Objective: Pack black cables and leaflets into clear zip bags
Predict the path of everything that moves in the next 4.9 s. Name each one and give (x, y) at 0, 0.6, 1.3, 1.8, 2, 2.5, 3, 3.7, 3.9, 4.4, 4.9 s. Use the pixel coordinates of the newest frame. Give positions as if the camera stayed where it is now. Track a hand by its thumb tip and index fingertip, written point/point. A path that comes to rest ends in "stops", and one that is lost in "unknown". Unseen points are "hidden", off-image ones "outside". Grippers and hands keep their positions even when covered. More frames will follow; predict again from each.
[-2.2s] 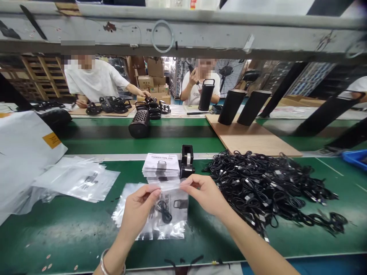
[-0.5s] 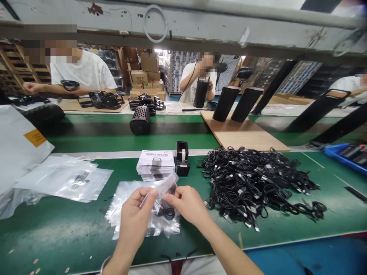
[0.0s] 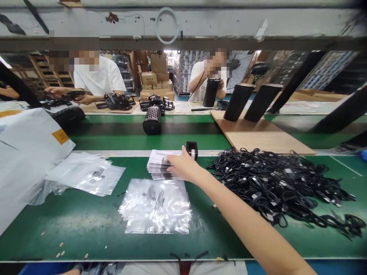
white Thunder Trail Pro leaflet: (165, 159) (149, 215) (211, 202) (204, 205) (201, 212) (199, 222) (188, 202) (192, 205) (188, 204) (187, 209) (187, 211)
clear zip bag: (158, 205) (158, 205) (164, 201) (165, 200) (164, 201) (162, 202) (165, 202) (162, 200) (163, 199) stops
right hand: (169, 169)/(167, 162) (168, 219)/(162, 215) (224, 206)/(224, 211) (216, 210)/(216, 216) (214, 215)/(214, 222) (211, 227)/(212, 237) (201, 206)/(204, 215) (205, 208)/(208, 218) (201, 208)/(205, 218) (199, 212)/(203, 222) (203, 218)/(206, 220)

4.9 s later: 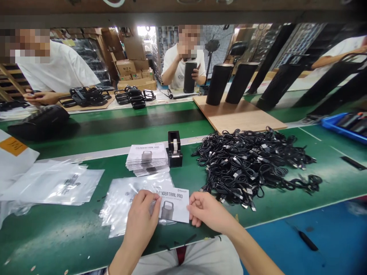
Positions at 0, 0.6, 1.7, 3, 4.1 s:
white Thunder Trail Pro leaflet: (170, 204) (169, 202) (160, 200) (169, 207) (146, 207)
clear zip bag: (140, 200) (140, 201) (138, 202) (145, 201) (144, 207)
left hand: (159, 199)/(159, 200) (156, 201)/(157, 194) (141, 210)/(144, 201) (154, 208)/(157, 199) (152, 210)/(154, 198)
right hand: (187, 207)/(191, 208) (185, 198)/(188, 201) (177, 197)/(182, 201) (187, 209)/(190, 216) (168, 207)/(170, 217)

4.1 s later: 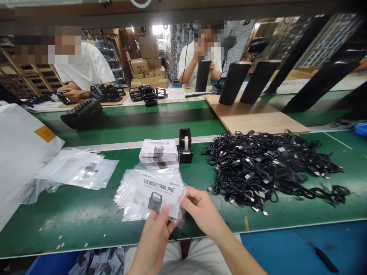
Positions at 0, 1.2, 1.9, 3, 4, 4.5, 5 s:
white Thunder Trail Pro leaflet: (158, 196) (132, 184) (135, 185) (144, 188) (149, 182) (150, 187) (143, 192)
clear zip bag: (156, 196) (132, 182) (135, 187) (145, 188) (148, 189) (149, 191) (143, 192)
coiled black cable: hidden hidden (211, 182) (232, 169) (169, 188) (168, 185) (150, 187)
left hand: (163, 200)/(164, 190) (138, 186)/(136, 176) (151, 208)/(147, 210) (170, 190)/(169, 196) (159, 186)/(158, 190) (168, 189)/(169, 193) (144, 170)/(143, 175)
right hand: (178, 198)/(180, 208) (167, 202)/(165, 191) (213, 186)/(203, 179) (229, 172)/(229, 169) (178, 188)/(180, 192) (174, 189)/(174, 193) (157, 193)/(155, 197)

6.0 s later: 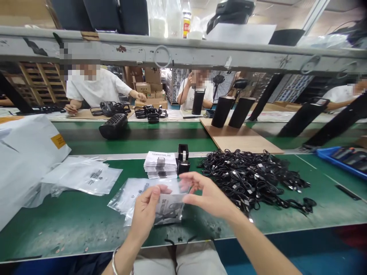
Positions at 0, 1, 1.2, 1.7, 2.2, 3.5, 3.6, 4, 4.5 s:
white Thunder Trail Pro leaflet: (164, 207) (169, 185) (169, 187) (167, 191) (167, 189) hidden hidden hidden hidden
clear zip bag: (164, 201) (169, 188) (169, 189) (167, 193) (168, 191) hidden hidden hidden hidden
coiled black cable: (166, 219) (171, 195) (169, 195) (167, 199) (168, 197) hidden hidden hidden hidden
white Thunder Trail Pro leaflet: (161, 160) (161, 160) (161, 160) (161, 160) (161, 160) (161, 160) (162, 159) (167, 201) (191, 202)
left hand: (158, 187)/(165, 189) (168, 177)/(167, 181) (168, 177)/(167, 184) (166, 180)/(165, 186) (166, 178)/(165, 182) unknown
right hand: (183, 192)/(181, 179) (187, 171)/(181, 167) (188, 160)/(188, 160) (190, 157)/(193, 163) (184, 178)/(185, 185) (168, 158)/(170, 162) (168, 160)/(167, 164) (180, 194)/(177, 188) (198, 197)/(196, 199)

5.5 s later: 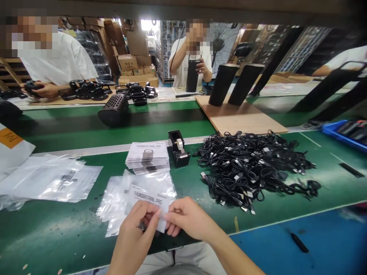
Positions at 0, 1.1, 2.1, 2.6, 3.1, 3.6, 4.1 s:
white Thunder Trail Pro leaflet: (148, 208) (140, 201) (141, 201) (172, 253) (160, 198) (167, 192) (162, 189)
clear zip bag: (140, 204) (144, 199) (141, 204) hidden (156, 203) (165, 196) (159, 194)
coiled black cable: hidden (195, 180) (156, 195) (175, 257) (157, 203) (164, 203) (160, 201)
left hand: (159, 213)/(160, 216) (165, 198)/(164, 202) (151, 187)/(150, 191) (161, 220)/(167, 197) (148, 184)/(153, 184) (162, 183)/(161, 182) (154, 181)/(154, 179)
right hand: (163, 215)/(167, 226) (194, 182)/(190, 180) (156, 201)/(158, 212) (173, 244)/(174, 230) (178, 188)/(172, 178) (188, 161)/(180, 160) (183, 159)/(182, 165)

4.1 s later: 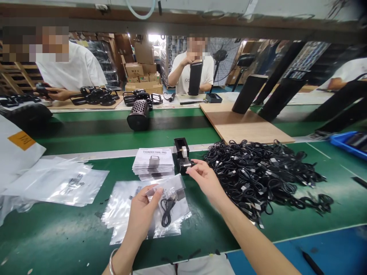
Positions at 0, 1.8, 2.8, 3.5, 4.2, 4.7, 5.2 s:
white Thunder Trail Pro leaflet: (154, 158) (138, 227) (194, 206) (183, 214) (155, 211) (148, 205) (148, 204)
clear zip bag: hidden (134, 203) (148, 207) (147, 207) (153, 209) (151, 206) (150, 205)
coiled black cable: hidden hidden hidden hidden hidden (211, 195) (196, 193)
right hand: (190, 167)/(189, 173) (154, 222)/(147, 216) (210, 201)/(211, 208) (196, 207)/(203, 218) (168, 206)/(168, 208) (211, 198)/(210, 193) (200, 196)/(198, 195)

